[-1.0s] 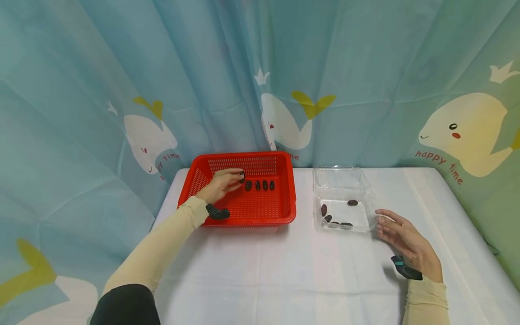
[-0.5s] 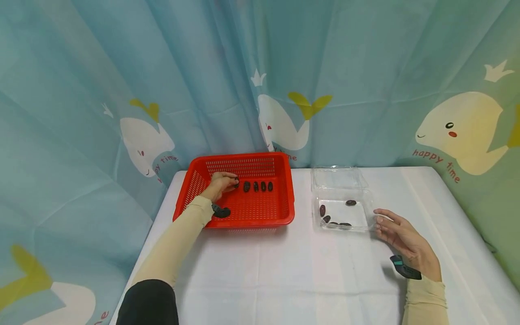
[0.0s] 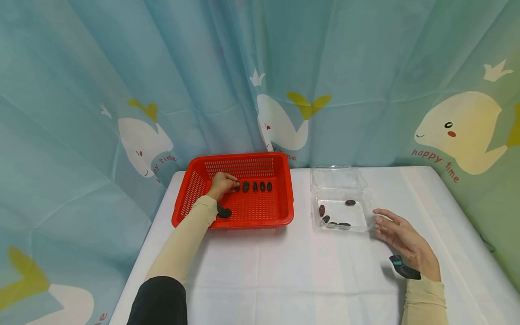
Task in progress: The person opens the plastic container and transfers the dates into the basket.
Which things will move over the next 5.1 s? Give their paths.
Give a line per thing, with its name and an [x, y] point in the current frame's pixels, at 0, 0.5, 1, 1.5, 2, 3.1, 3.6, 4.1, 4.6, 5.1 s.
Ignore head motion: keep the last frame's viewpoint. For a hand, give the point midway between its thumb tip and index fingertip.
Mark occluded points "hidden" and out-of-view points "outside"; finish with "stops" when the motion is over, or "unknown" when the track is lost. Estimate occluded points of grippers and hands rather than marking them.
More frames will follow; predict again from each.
left hand: [238, 182] [237, 182] [235, 173] [240, 166] [269, 177] [340, 209] [353, 215] [357, 220] [359, 224] [351, 226]

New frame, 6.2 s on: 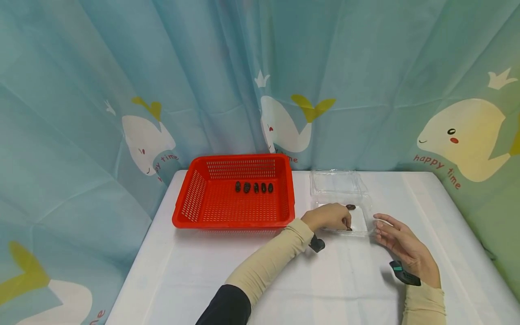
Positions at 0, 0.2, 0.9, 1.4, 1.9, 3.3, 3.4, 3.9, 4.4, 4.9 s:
dark dried date: [349, 228] [348, 228] [344, 228] [346, 227] [348, 225] [298, 180] [293, 180] [274, 188] [270, 197] [268, 201]
left hand: [349, 230] [349, 230] [348, 227] [347, 231] [349, 228] [298, 180] [293, 180] [274, 185] [272, 194] [272, 198]

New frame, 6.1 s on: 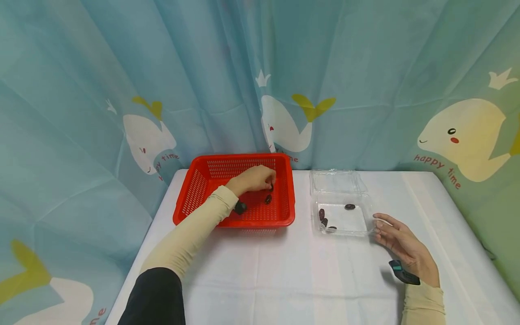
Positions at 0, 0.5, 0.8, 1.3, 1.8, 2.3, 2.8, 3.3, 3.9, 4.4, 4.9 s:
dark dried date: [331, 228] [331, 228] [331, 228] [331, 228] [331, 228] [331, 228] [331, 228] [338, 229] [340, 217] [355, 210] [353, 192]
left hand: [271, 186] [293, 180] [310, 191] [331, 210] [336, 221] [332, 227] [332, 229] [337, 233] [342, 222] [357, 210] [353, 191]

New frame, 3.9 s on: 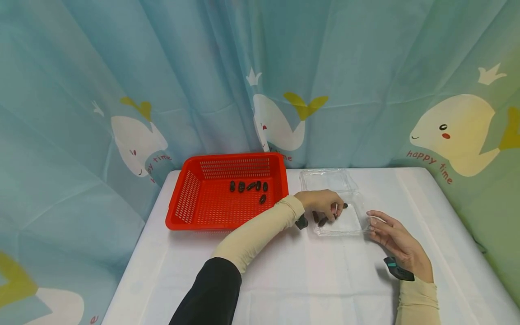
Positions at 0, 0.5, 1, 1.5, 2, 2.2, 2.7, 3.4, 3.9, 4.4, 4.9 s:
dark dried date: [335, 216] [349, 208] [346, 190] [323, 177] [284, 162] [267, 161] [235, 167] [227, 181] [223, 185] stops
left hand: [337, 220] [351, 208] [346, 189] [322, 176] [281, 161] [265, 161] [234, 165] [227, 175] [224, 181] stops

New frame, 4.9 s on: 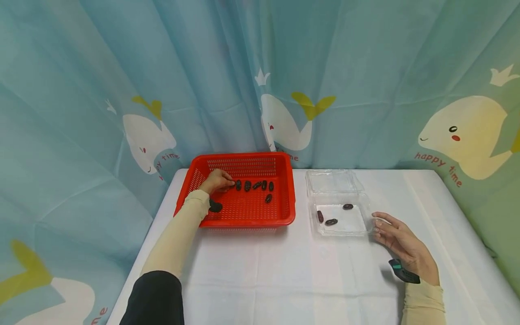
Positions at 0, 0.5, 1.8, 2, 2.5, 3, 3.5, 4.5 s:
left hand: [232, 182] [227, 172] [297, 189] [314, 198] [326, 207] [337, 217] [335, 224] [337, 223]

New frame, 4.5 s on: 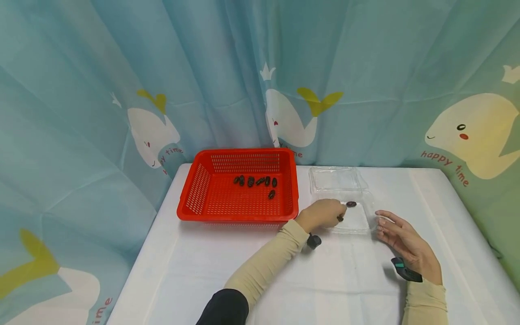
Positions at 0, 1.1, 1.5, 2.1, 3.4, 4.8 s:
dark dried date: [340, 218] [359, 207] [350, 194] [323, 178] [261, 188] [259, 193]
left hand: [340, 221] [359, 206] [351, 195] [323, 177] [260, 187] [259, 188]

